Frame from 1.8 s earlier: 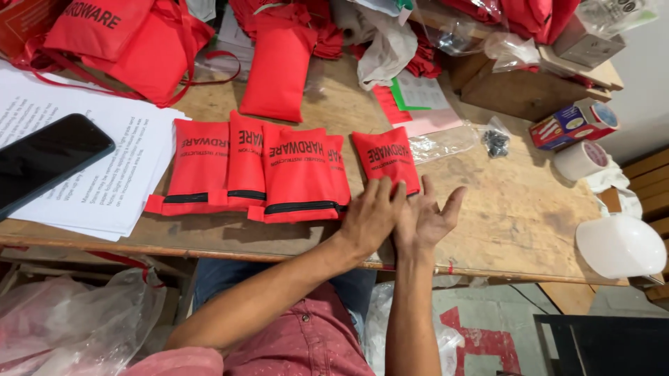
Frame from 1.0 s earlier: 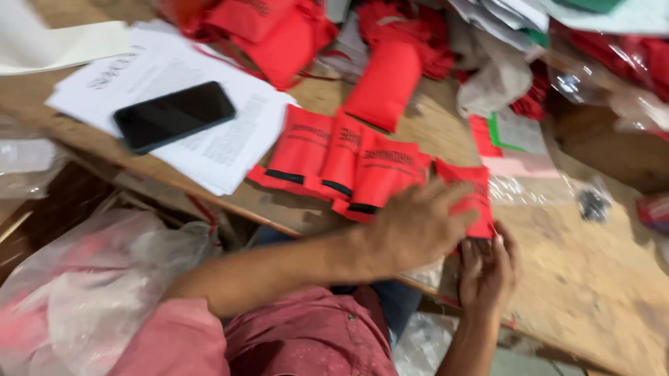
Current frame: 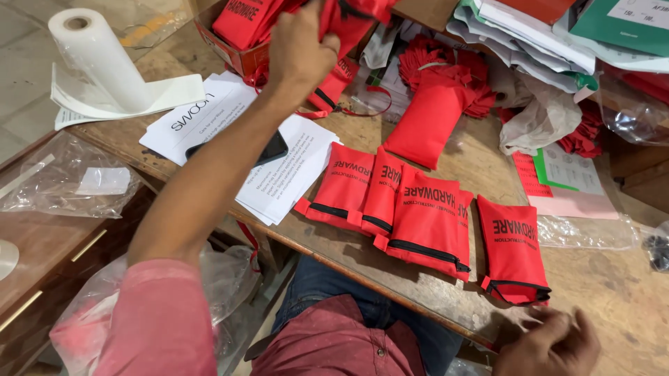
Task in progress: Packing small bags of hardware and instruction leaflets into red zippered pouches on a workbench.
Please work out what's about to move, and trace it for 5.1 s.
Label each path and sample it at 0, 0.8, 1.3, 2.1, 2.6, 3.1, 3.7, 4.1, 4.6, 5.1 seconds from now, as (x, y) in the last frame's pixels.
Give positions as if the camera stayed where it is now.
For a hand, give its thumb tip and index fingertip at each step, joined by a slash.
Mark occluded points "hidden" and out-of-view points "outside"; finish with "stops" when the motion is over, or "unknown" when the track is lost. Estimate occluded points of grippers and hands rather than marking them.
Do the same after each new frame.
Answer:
bundle of red pouches: (347, 19) (521, 190) (560, 251) (504, 188) (251, 189) (300, 258) (240, 349) (200, 293) (129, 361) (97, 322)
small stack of red pouches: (332, 84) (332, 84) (326, 74) (351, 72) (71, 257) (225, 302) outside (129, 332) hidden hidden
large translucent plastic bag: (99, 319) (99, 319) (99, 319) (99, 319) (99, 319) (150, 325) (61, 324) (30, 333) outside outside
left hand: (326, 39)/(316, 21) (461, 153)/(459, 122) (340, 82)/(304, 55) (376, 138)/(317, 33) (123, 308)/(79, 206) outside (82, 328)/(59, 329) (65, 343)/(71, 341) outside outside
right hand: (545, 311)/(549, 307) (489, 228)/(504, 194) (621, 254)/(639, 239) (492, 222)/(475, 180) (198, 204)/(195, 195) (244, 287)/(237, 290) (250, 321)/(240, 332) (186, 287)/(181, 291) (147, 320)/(152, 311) (154, 323)/(165, 304)

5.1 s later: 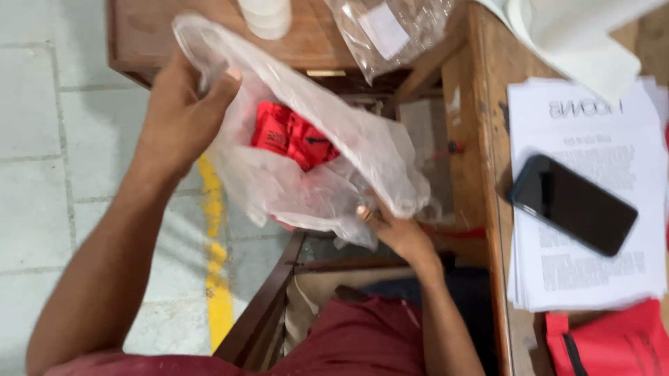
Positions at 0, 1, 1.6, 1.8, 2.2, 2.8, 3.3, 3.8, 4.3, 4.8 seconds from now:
large translucent plastic bag: (308, 146) (324, 169) (402, 244) stops
left hand: (228, 68)/(228, 57) (348, 260)/(354, 249) (418, 362)/(434, 345) outside outside outside outside outside outside outside
right hand: (357, 214)/(365, 196) (453, 311)/(455, 292) outside outside outside outside outside outside outside outside

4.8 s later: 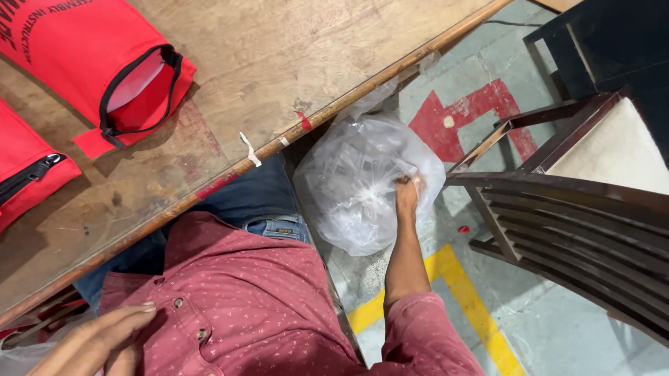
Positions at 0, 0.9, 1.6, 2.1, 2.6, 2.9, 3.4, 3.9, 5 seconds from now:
clear packet with printed leaflet: hidden hidden (307, 279) (371, 368) outside (40, 353) (118, 337) (83, 375) (81, 364)
clear packet with folded white leaflet: hidden hidden (209, 324) outside (89, 348) outside (51, 372) outside hidden
left hand: (130, 332)/(142, 315) (139, 329)/(154, 309) outside/(219, 294) outside outside/(136, 368) outside/(150, 357) (187, 342)/(193, 312) outside (109, 361)/outside
right hand: (406, 177)/(410, 171) (388, 202)/(392, 192) (322, 268)/(325, 243) (323, 323)/(331, 298) outside (84, 356)/(71, 298) outside outside unknown

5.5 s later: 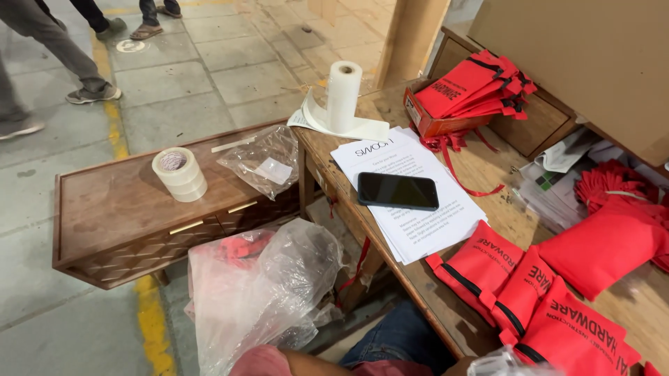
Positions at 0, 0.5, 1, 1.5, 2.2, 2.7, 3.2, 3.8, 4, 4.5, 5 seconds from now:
red zippered hardware pouch: (659, 366) (659, 366) (659, 366) (659, 366) outside outside outside outside outside outside outside

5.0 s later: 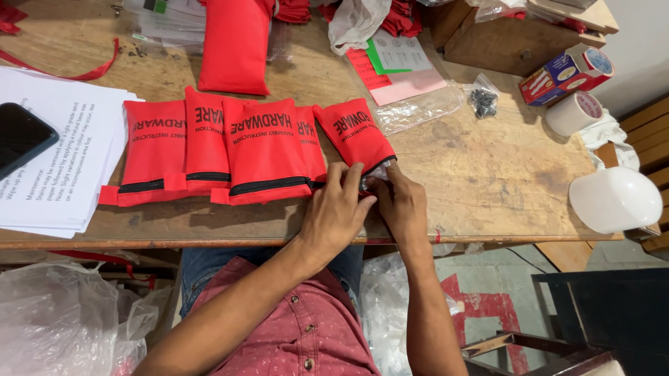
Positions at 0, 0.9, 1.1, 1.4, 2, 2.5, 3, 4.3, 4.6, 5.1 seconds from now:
red zippered hardware pouch: (354, 136) (353, 136) (355, 135) (350, 136) (348, 138) (349, 139) (347, 144) (345, 148) (343, 148) (347, 155)
left hand: (366, 195)/(355, 161) (372, 181)/(372, 176) (372, 193)/(371, 187) (372, 189)/(373, 178) (371, 190)/(375, 168) (372, 194)/(371, 179) (345, 202)/(350, 164) (335, 196)/(329, 170) (331, 198)/(331, 177) (334, 205)/(338, 192)
right hand: (374, 180)/(381, 171) (379, 197)/(381, 175) (375, 201)/(376, 189) (369, 208)/(377, 188) (393, 196)/(385, 185) (385, 184)/(383, 168) (359, 205)/(358, 174) (345, 206)/(347, 189) (364, 196)/(364, 187) (402, 180)/(402, 178)

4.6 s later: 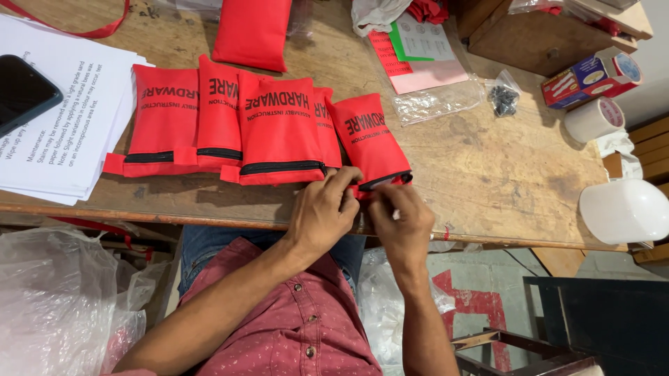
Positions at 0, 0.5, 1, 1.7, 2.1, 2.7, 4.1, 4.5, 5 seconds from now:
red zippered hardware pouch: (371, 141) (373, 148) (390, 120) (354, 138) stops
red zippered hardware pouch: (253, 31) (253, 31) (253, 31) (274, 30) (275, 36) (289, 85) (300, 78) stops
red fabric ribbon: (96, 226) (96, 226) (96, 226) (96, 226) (96, 226) (96, 226) (98, 257) (123, 252) (280, 238)
left hand: (351, 191)/(354, 170) (353, 198)/(359, 185) (360, 219)/(369, 204) (288, 8)/outside (273, 37)/outside (255, 124)/(286, 91) (139, 267)/(138, 265) (169, 254)/(194, 262) (164, 253)/(176, 270)
right hand: (384, 192)/(386, 183) (423, 180)/(423, 178) (396, 163)/(406, 122) (344, 203)/(364, 148) (341, 200)/(365, 148) (340, 199)/(365, 147) (411, 214)/(413, 189) (268, 286)/(256, 240) (433, 258)/(420, 245)

